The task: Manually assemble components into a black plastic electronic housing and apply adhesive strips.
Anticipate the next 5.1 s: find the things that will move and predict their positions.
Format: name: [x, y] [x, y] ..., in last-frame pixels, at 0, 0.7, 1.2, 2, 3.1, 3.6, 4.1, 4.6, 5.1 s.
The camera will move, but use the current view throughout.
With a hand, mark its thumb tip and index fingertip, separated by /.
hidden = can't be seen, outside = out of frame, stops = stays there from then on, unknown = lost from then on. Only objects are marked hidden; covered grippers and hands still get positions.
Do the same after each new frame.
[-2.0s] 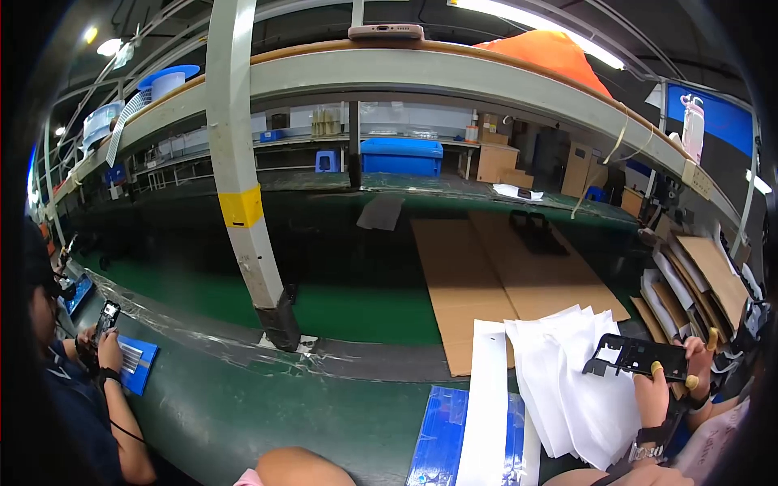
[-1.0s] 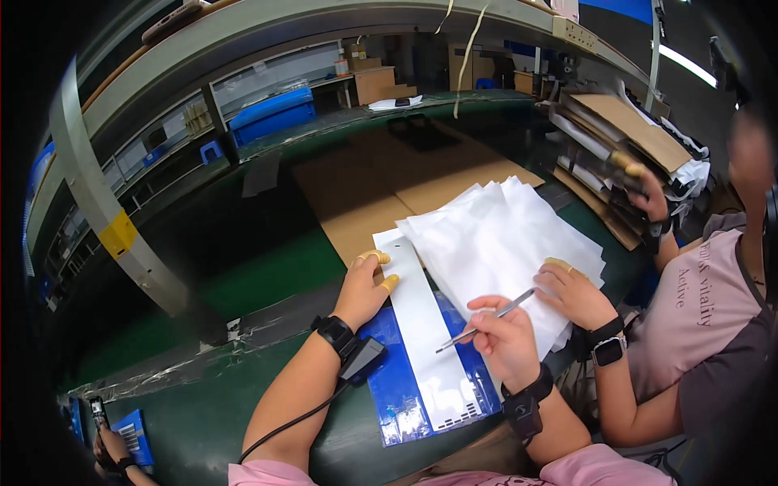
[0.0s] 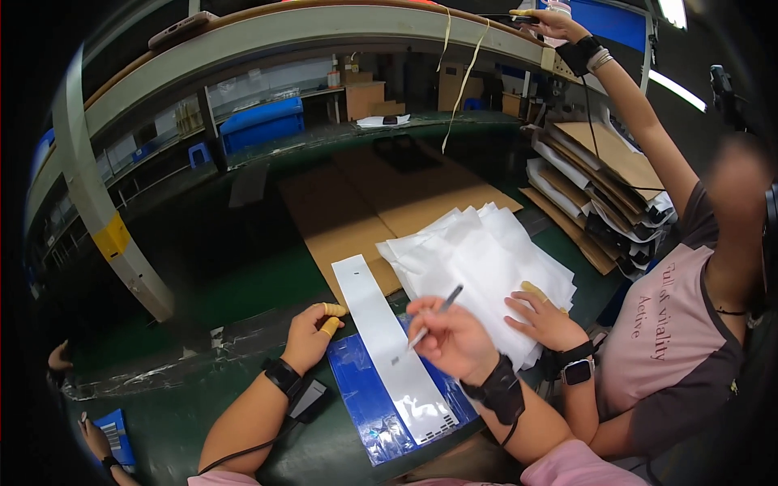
metal tweezers: [432, 321] hidden hidden hidden hidden hidden [479, 170] [461, 184] [462, 230]
black plastic housing: hidden hidden hidden hidden hidden hidden [440, 186] [454, 179] [405, 180]
black plastic housing: [399, 154] [399, 154] [399, 154] [395, 177] [410, 208] stops
left hand: [340, 322]/[347, 312] [261, 475]/[245, 443] [265, 473]/[248, 440] unknown
right hand: [433, 307]/[418, 301] [435, 149]/[431, 140] [417, 173]/[418, 173] [426, 170]/[416, 162] [457, 157]/[455, 152] [444, 160]/[447, 149] [479, 178]/[495, 175] [463, 194]/[471, 196] [425, 211]/[432, 171]

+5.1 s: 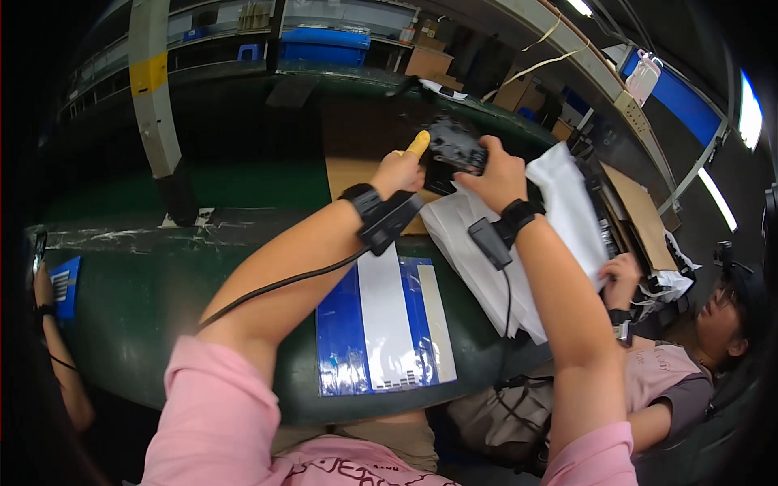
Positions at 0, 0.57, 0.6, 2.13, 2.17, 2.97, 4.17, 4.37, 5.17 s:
metal tweezers: [484, 209] [443, 325] [452, 330] [405, 404] [405, 404] [409, 405] [414, 401] [415, 405] [417, 415]
black plastic housing: [452, 141] [284, 297] [280, 315] [332, 314] [332, 315] [331, 318] [343, 327] stops
left hand: [413, 150]/[415, 151] [277, 292]/[270, 261] [276, 324]/[260, 280] [324, 366]/[293, 292] [324, 367]/[293, 293] [336, 378]/[293, 294] [328, 368]/[299, 301] [330, 372]/[298, 302] [342, 377]/[305, 302]
right hand: [461, 175]/[482, 143] [459, 287]/[418, 291] [462, 312]/[423, 318] [383, 411]/[397, 397] [383, 412]/[397, 398] [404, 422]/[421, 399] [399, 403]/[409, 384] [400, 408]/[410, 391] [385, 414]/[401, 399]

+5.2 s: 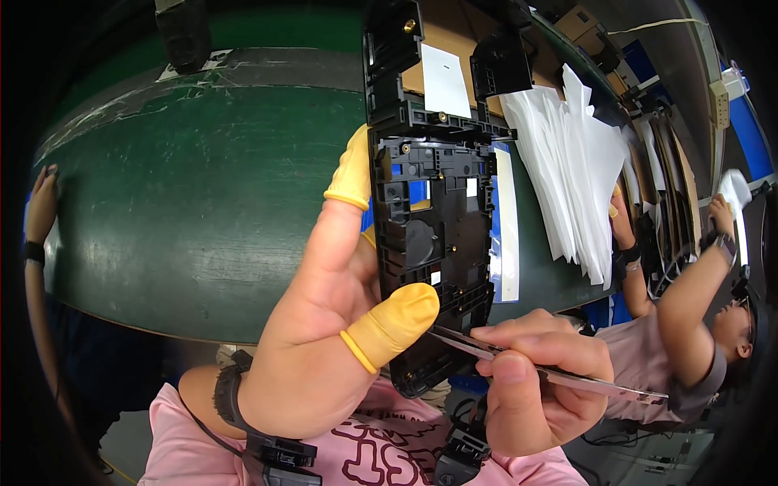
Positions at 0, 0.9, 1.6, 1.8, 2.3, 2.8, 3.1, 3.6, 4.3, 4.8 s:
metal tweezers: [547, 371] [548, 337] [549, 335] [551, 345] [551, 360] [535, 320] [530, 316] [529, 306] stops
black plastic housing: [435, 200] [453, 224] [462, 232] [458, 230] [454, 235] [451, 240] [449, 243] [434, 226] stops
left hand: [455, 300]/[367, 147] [455, 302]/[389, 165] [465, 312]/[394, 173] [461, 310]/[392, 171] [463, 313]/[394, 179] unknown
right hand: [484, 362]/[527, 341] [517, 354]/[539, 324] [507, 350]/[519, 331] [504, 358]/[518, 333] [495, 367]/[514, 342] [512, 326]/[517, 311] [498, 325]/[506, 307] [516, 307]/[526, 292] unknown

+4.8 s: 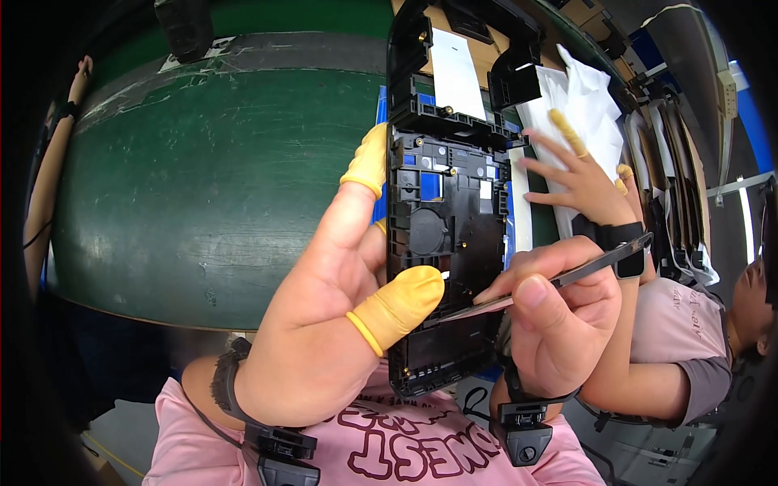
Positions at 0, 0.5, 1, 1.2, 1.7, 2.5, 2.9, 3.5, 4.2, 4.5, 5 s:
metal tweezers: [547, 286] [554, 284] [552, 233] [537, 260] [531, 259] [508, 242] [503, 233] [484, 229] [609, 256] [599, 263] [628, 352]
black plastic housing: [450, 200] [439, 197] [300, 164] [334, 181] [382, 197] [397, 169] [391, 162] [376, 161] outside outside outside
black plastic housing: [468, 22] [468, 22] [468, 22] [468, 22] [468, 22] [468, 22] [468, 22] [468, 22] [468, 22] [468, 22] outside
left hand: [463, 281]/[386, 140] [458, 318]/[369, 138] [253, 175]/[260, 110] [278, 186]/[288, 126] [354, 205]/[350, 142] [347, 190]/[352, 117] [339, 182]/[347, 109] [337, 204]/[324, 114] outside outside outside
right hand: [524, 287]/[534, 268] [541, 284]/[545, 257] [537, 223]/[529, 217] [518, 251]/[522, 242] [511, 252]/[514, 241] [496, 233]/[503, 192] [483, 226]/[491, 188] [466, 225]/[477, 184] [594, 257]/[584, 223] [594, 251]/[593, 231] [617, 340]/[627, 309]

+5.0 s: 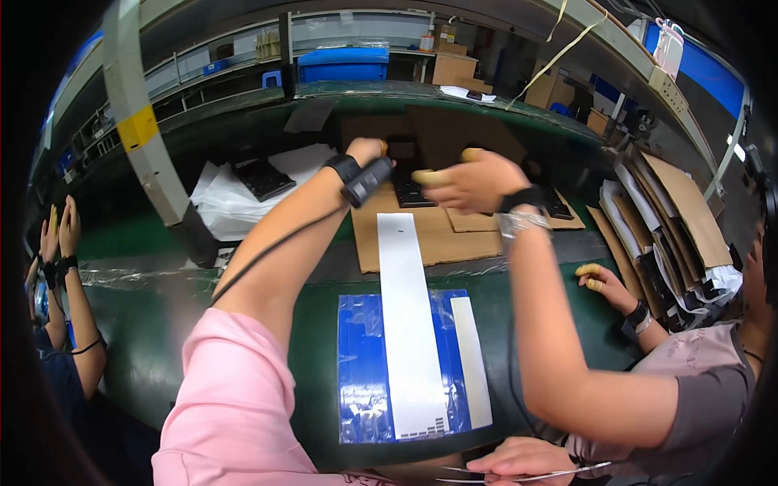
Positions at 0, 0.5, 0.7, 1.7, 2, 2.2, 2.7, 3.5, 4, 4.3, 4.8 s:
metal tweezers: [529, 475] [535, 400] [528, 413] [490, 402] [491, 414] [487, 415] [486, 411] [438, 422] [434, 420] [450, 417] [476, 418]
black plastic housing: [410, 174] [423, 161] [339, 201] [316, 343] [355, 355] [357, 356] [361, 357] [400, 361] [397, 360] [393, 359] [351, 348]
left hand: [410, 148]/[410, 160] [400, 167]/[394, 168] [317, 194]/[319, 199] [292, 367]/[297, 336] [323, 372]/[326, 341] [322, 374]/[335, 344] [328, 376]/[333, 344] [350, 386]/[362, 349] [350, 389]/[358, 350] [370, 427]/[347, 346] [301, 371]/[318, 338]
right hand: [517, 467]/[526, 443] [519, 398]/[522, 383] [515, 409]/[516, 398] [467, 399]/[470, 393] [468, 411]/[472, 403] [467, 411]/[470, 403] [468, 409]/[470, 401] [428, 420]/[433, 403] [421, 419]/[426, 402] [444, 414]/[450, 395] [460, 414]/[466, 403]

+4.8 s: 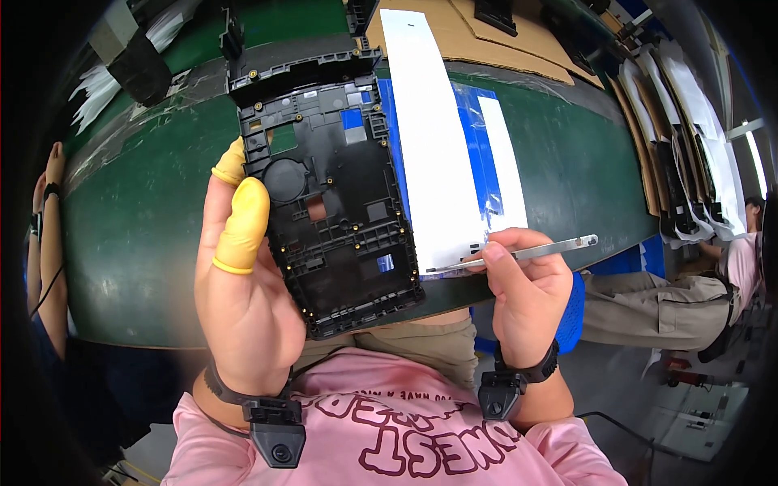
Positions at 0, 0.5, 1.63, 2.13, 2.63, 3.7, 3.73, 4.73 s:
metal tweezers: [517, 255] [514, 253] [499, 233] [492, 216] [599, 243] [538, 250] [532, 256] [557, 259]
black plastic housing: [322, 158] [326, 164] [392, 186] [360, 152] [245, 11] hidden hidden hidden
black plastic housing: [496, 13] [496, 13] [496, 13] [496, 13] [496, 13] [332, 48] [314, 73] [376, 173]
left hand: [236, 195]/[265, 136] [265, 193]/[286, 137] [338, 212]/[356, 154] [350, 237]/[309, 144] [230, 3]/[226, 5] outside/[325, 5] [263, 25]/[292, 27] [322, 186]/[335, 143]
right hand: [495, 249]/[499, 233] [499, 248]/[500, 233] [477, 228]/[483, 201] [447, 217]/[460, 186] [604, 235]/[597, 216] [502, 245]/[503, 233] [494, 249]/[496, 235] [542, 252]/[543, 223]

